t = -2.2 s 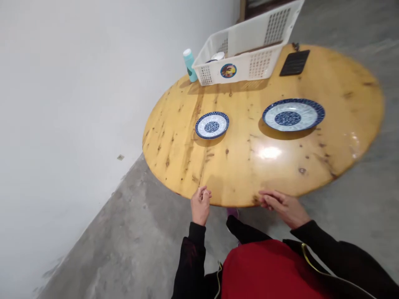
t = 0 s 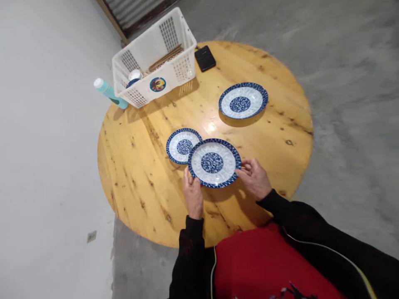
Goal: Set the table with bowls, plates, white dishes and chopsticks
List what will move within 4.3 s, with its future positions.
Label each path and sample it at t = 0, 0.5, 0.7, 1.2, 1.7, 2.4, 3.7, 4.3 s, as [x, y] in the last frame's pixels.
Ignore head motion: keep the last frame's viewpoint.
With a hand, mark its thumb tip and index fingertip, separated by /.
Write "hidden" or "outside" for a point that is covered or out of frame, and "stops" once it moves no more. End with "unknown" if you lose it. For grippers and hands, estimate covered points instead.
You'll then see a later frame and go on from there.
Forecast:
blue and white patterned plate: [214, 163] [220, 180] stops
left hand: [197, 176]/[186, 166] [205, 188]/[197, 178] [205, 188]/[196, 177] [205, 187]/[196, 177] [203, 188]/[195, 177] [203, 189]/[206, 191] [196, 199]/[196, 193] [189, 236]/[188, 229]
right hand: [232, 169]/[240, 164] [236, 186]/[245, 182] [236, 186]/[244, 182] [235, 186]/[243, 183] [233, 187]/[242, 184] [239, 187]/[241, 184] [249, 223]/[250, 220] [251, 248]/[250, 243]

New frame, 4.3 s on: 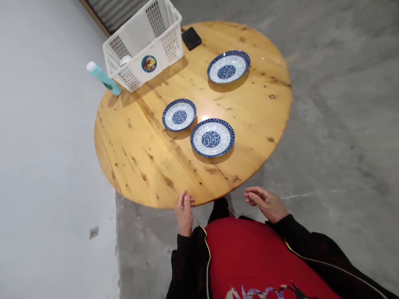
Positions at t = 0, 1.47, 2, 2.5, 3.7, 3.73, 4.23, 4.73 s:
blue and white patterned plate: [179, 115] [179, 115] [179, 115] [179, 115] [181, 120] [180, 119] [181, 119] [163, 124]
left hand: [188, 193]/[188, 192] [150, 260]/[155, 248] [137, 238]/[144, 229] [133, 195]/[140, 190] [168, 130]/[167, 122] [168, 130]/[167, 122] [169, 131]/[165, 121] [147, 133]/[145, 122]
right hand: [246, 193]/[246, 193] [185, 248]/[186, 242] [170, 238]/[175, 232] [190, 143]/[192, 140] [196, 119]/[201, 117] [196, 119]/[201, 117] [196, 121]/[200, 116] [177, 135]/[182, 131]

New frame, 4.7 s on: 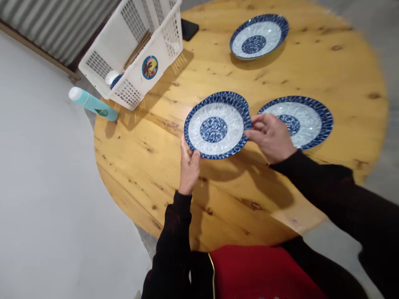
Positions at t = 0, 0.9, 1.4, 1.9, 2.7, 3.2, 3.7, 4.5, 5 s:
blue and white patterned plate: [217, 125] [197, 196] [201, 190] [203, 189] [204, 188] [205, 187] [208, 188] stops
left hand: [198, 147]/[183, 134] [179, 197]/[178, 179] [182, 192]/[182, 174] [184, 190]/[185, 173] [184, 189]/[186, 172] [186, 189]/[185, 173] [173, 208]/[176, 199] [163, 230]/[168, 222] [159, 245]/[163, 235]
right hand: [242, 133]/[248, 125] [210, 213]/[216, 200] [213, 208]/[218, 195] [216, 208]/[220, 194] [216, 206]/[221, 193] [216, 205]/[223, 194] [221, 225]/[226, 217] [203, 237]/[210, 228] [215, 223]/[221, 219]

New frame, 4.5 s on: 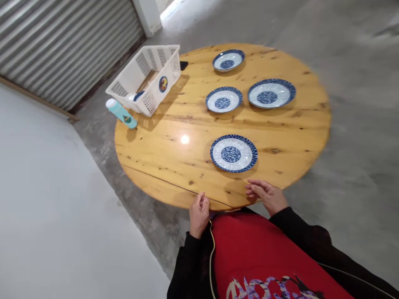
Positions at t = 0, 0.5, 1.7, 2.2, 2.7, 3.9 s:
left hand: [206, 198]/[207, 193] [207, 213]/[206, 207] [189, 200]/[189, 196] [190, 196]/[189, 193] [190, 194]/[190, 191] [180, 192]/[182, 188]
right hand: [248, 185]/[249, 183] [252, 174]/[255, 173] [243, 163]/[244, 162] [241, 162]/[244, 162] [240, 162]/[244, 162] [244, 163]/[245, 164]

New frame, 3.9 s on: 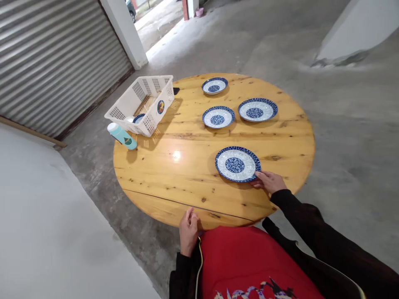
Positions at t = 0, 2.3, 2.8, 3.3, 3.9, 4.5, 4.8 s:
blue and white patterned plate: [238, 164] [227, 168] stops
blue and white patterned plate: [218, 117] [190, 172] [170, 173] stops
left hand: [195, 213]/[194, 209] [165, 190]/[170, 189] [154, 179]/[154, 183] [153, 175]/[153, 179] [156, 177]/[156, 181] stops
right hand: [253, 174]/[254, 175] [192, 175]/[196, 176] [171, 180]/[174, 181] [173, 179]/[174, 179] [174, 180]/[175, 182] stops

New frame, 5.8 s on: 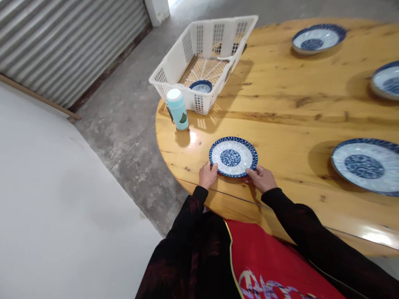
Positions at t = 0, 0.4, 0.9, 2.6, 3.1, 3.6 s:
blue and white patterned plate: [369, 166] [369, 166] [369, 166] [361, 159] [367, 160] [368, 160]
left hand: [217, 164]/[216, 169] [216, 162]/[215, 168] [211, 163]/[210, 169] [211, 160]/[209, 164] stops
right hand: [243, 169]/[246, 171] [243, 166]/[246, 171] [260, 193]/[259, 194] [339, 171]/[342, 169] [348, 178]/[348, 178] [346, 175]/[348, 176]

